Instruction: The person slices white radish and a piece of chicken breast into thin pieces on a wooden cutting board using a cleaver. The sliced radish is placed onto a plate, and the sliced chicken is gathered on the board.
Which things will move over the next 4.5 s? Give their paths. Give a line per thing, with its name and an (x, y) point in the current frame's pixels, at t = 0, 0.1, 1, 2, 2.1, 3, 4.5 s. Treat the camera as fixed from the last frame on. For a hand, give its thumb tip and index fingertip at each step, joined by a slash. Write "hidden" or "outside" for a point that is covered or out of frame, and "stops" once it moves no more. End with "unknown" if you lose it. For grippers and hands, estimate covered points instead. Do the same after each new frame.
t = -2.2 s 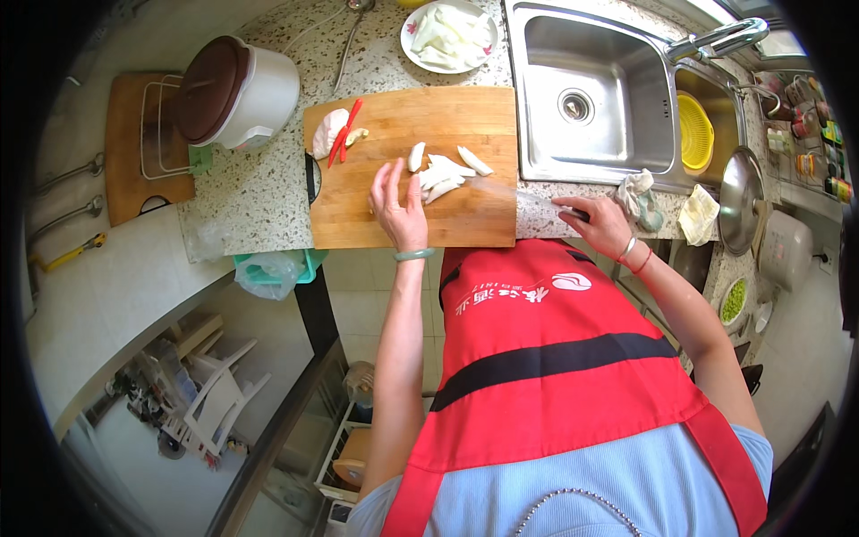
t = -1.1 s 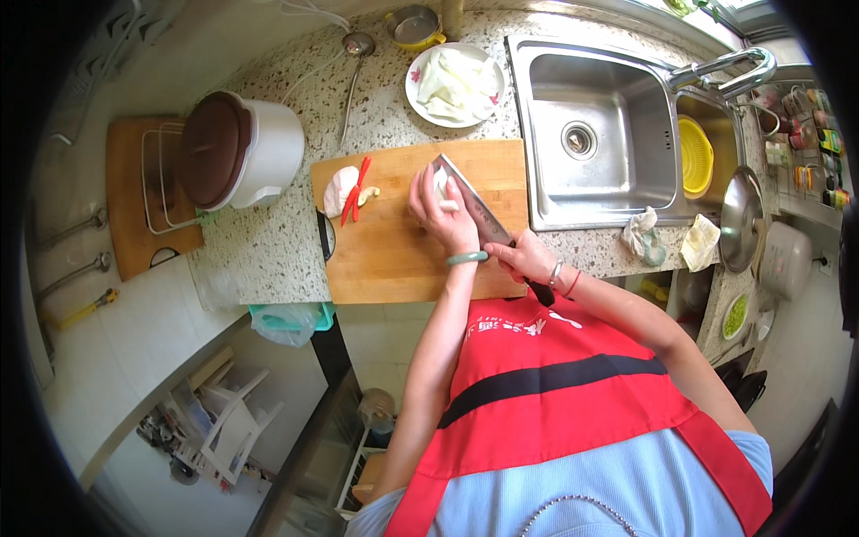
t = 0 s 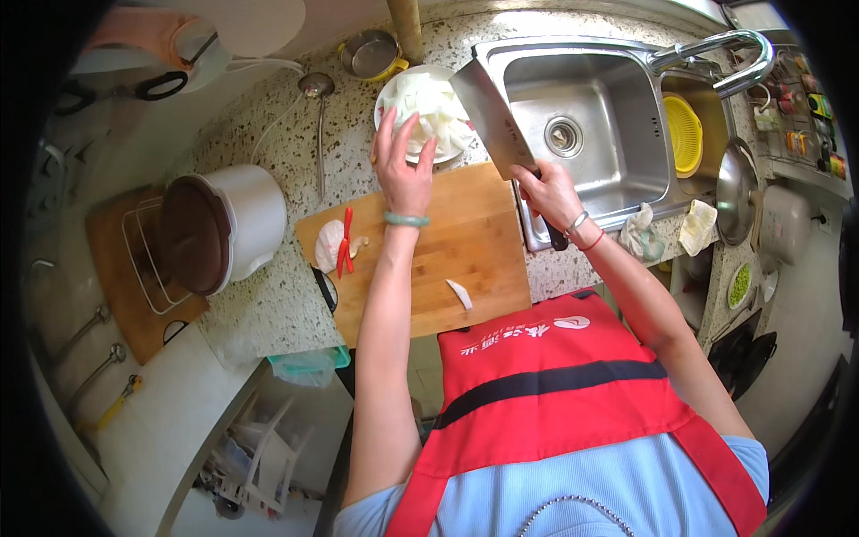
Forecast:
steel cleaver: (501, 132) (510, 137) (511, 167) (484, 220) (488, 222) (483, 217) (508, 228)
single white radish slice: (459, 293) (459, 293) (441, 176) hidden hidden hidden hidden
ginger and garlic pieces: (357, 246) (357, 246) (357, 246) (380, 250) (390, 254) (475, 212) (475, 212)
piece of chicken breast: (329, 244) (329, 244) (329, 244) (329, 244) (329, 244) (329, 244) (403, 251)
left hand: (436, 143)/(422, 122) (442, 190)/(436, 172) (435, 184)/(427, 181) (383, 247)/(375, 238) (396, 249)/(389, 239) (413, 270)/(409, 267) (395, 245)/(384, 240)
right hand: (516, 169)/(515, 183) (524, 180)/(523, 194) (526, 202)/(534, 220) (515, 256)/(522, 257) (518, 260)/(524, 262) (509, 256)/(516, 259) (525, 272)/(528, 278)

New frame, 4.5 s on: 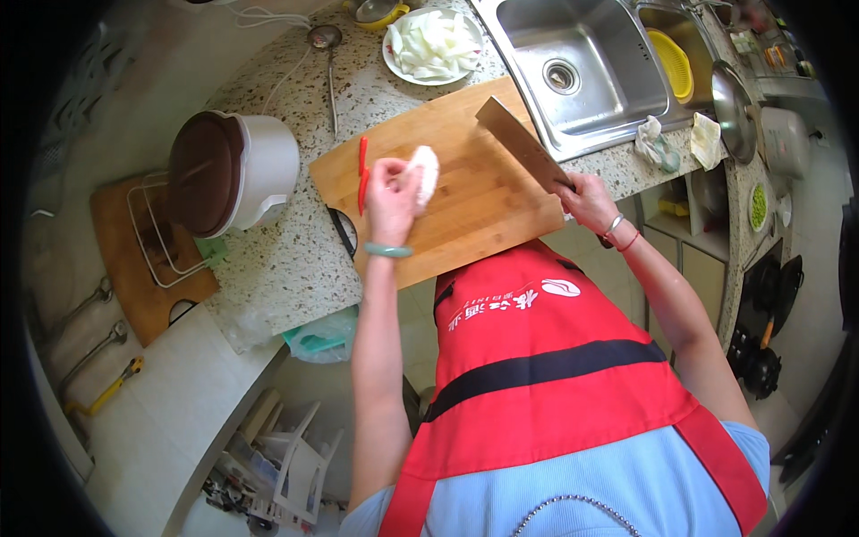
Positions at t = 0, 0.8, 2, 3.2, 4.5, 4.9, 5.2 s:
steel cleaver: (525, 145) (517, 161) (469, 172) (465, 158) (466, 174) (494, 179) (488, 157)
piece of chicken breast: (423, 177) (465, 176) stops
left hand: (415, 167)/(402, 165) (472, 183)/(470, 172) (472, 177)/(467, 171) stops
right hand: (551, 185)/(555, 195) (553, 196)/(555, 197) (525, 193)/(525, 190) (514, 180)/(516, 179) (523, 195)/(523, 189) (544, 204)/(546, 200) (535, 186)/(541, 185)

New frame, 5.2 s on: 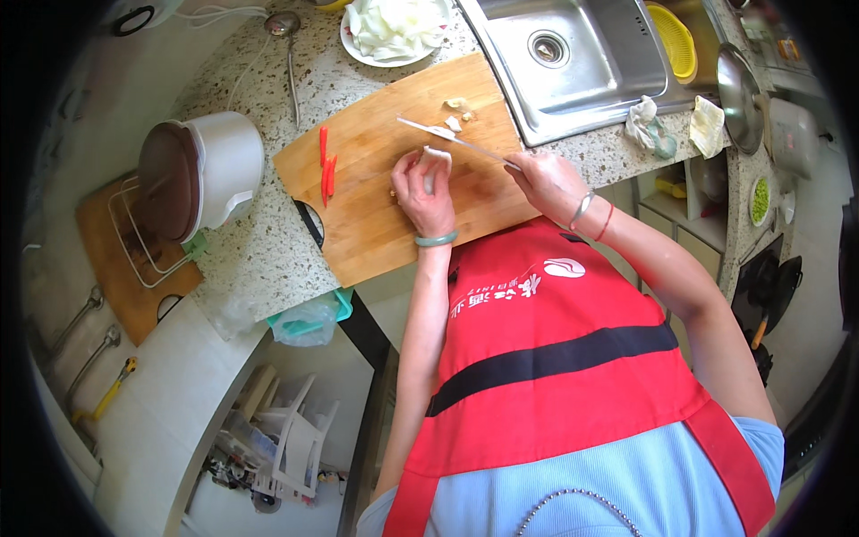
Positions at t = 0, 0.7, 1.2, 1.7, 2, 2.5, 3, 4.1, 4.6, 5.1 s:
steel cleaver: (456, 141) (452, 169) (462, 169) (447, 164) (474, 150) (468, 180) (403, 163) (461, 149) (458, 181) (455, 183)
piece of chicken breast: (435, 165) (433, 169) (434, 174) (432, 173) (433, 170) (432, 176) (431, 177) (432, 175) (430, 184) (431, 186)
left hand: (439, 163)/(433, 163) (435, 169)/(430, 168) (437, 168)/(432, 167) (435, 169)/(432, 168) (439, 168)/(433, 167) (434, 174)/(431, 175) (435, 171)/(427, 167) (435, 178)/(428, 178) stops
right hand: (509, 172)/(516, 170) (513, 192)/(512, 189) (519, 191)/(517, 185) (509, 184)/(508, 180) (528, 181)/(532, 178) (527, 203)/(528, 199) (471, 179)/(470, 175) (518, 180)/(522, 176) (522, 203)/(522, 198) (518, 204)/(519, 202)

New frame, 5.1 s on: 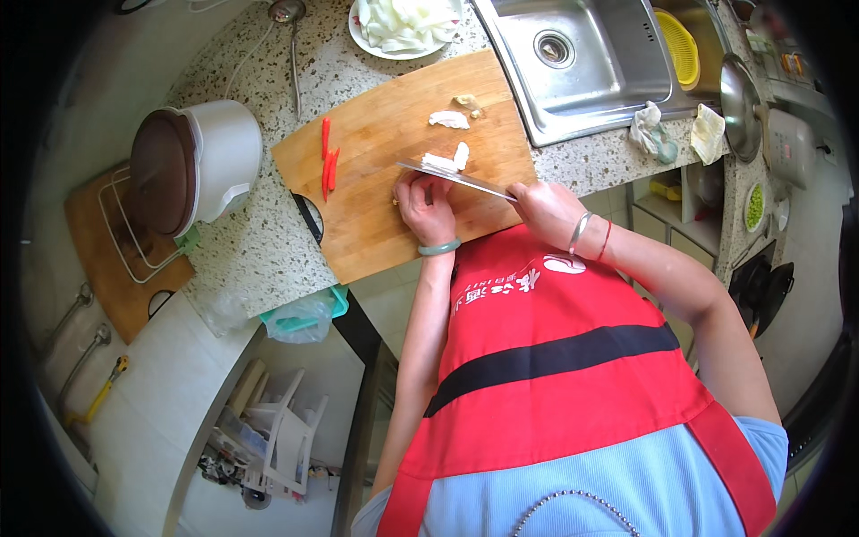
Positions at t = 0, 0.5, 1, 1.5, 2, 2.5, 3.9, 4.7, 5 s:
steel cleaver: (459, 180) (443, 174) (423, 167) (463, 156) (466, 185) (413, 167) (459, 187) (411, 171) (462, 184)
right hand: (522, 204)/(522, 201) (507, 194)/(507, 190) (490, 185)/(489, 180) (512, 186)/(519, 184) (524, 207)/(526, 203) (483, 188)/(482, 182) (516, 206)/(519, 201) (479, 191)/(479, 187) (520, 205)/(521, 201)

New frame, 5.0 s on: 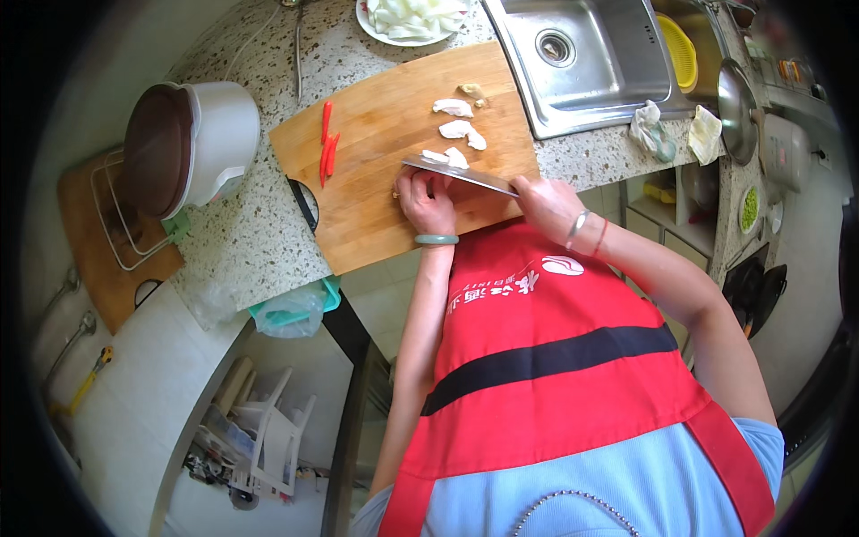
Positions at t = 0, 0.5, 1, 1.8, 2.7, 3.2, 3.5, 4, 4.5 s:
steel cleaver: (463, 175) (468, 154) (458, 141) (461, 137) (459, 156) (461, 157) (423, 135) (466, 149) (464, 167)
piece of chicken breast: (434, 181) (434, 173) (430, 170) (438, 154) (441, 160) stops
left hand: (438, 171)/(432, 172) (431, 169)/(421, 167) (435, 170)/(415, 175) (446, 162)/(441, 155) (445, 162)/(441, 165) stops
right hand: (522, 198)/(523, 193) (515, 176)/(522, 179) (501, 167)/(514, 170) (504, 172)/(515, 176) (502, 188)/(515, 194) (509, 193)/(511, 189) (478, 171)/(480, 171) (507, 186)/(518, 187) (511, 198)/(522, 200)

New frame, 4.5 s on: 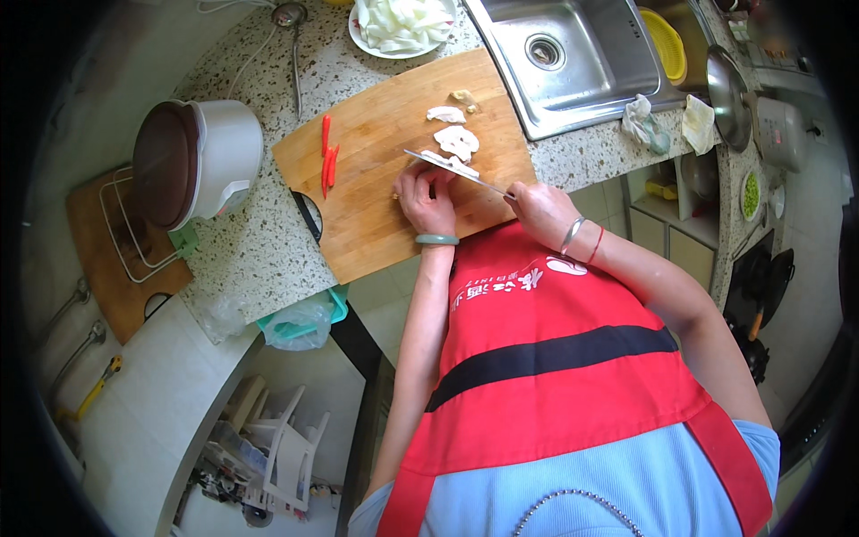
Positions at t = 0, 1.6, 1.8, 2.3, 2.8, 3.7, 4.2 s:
steel cleaver: (460, 173) (454, 172) (458, 177) (436, 160) (457, 157) (403, 146) (410, 148)
right hand: (508, 200)/(520, 202) (500, 200)/(514, 202) (503, 205)/(515, 207) (480, 184)/(489, 187) (500, 190)/(511, 193) (446, 175)/(443, 170) (452, 175)/(453, 170)

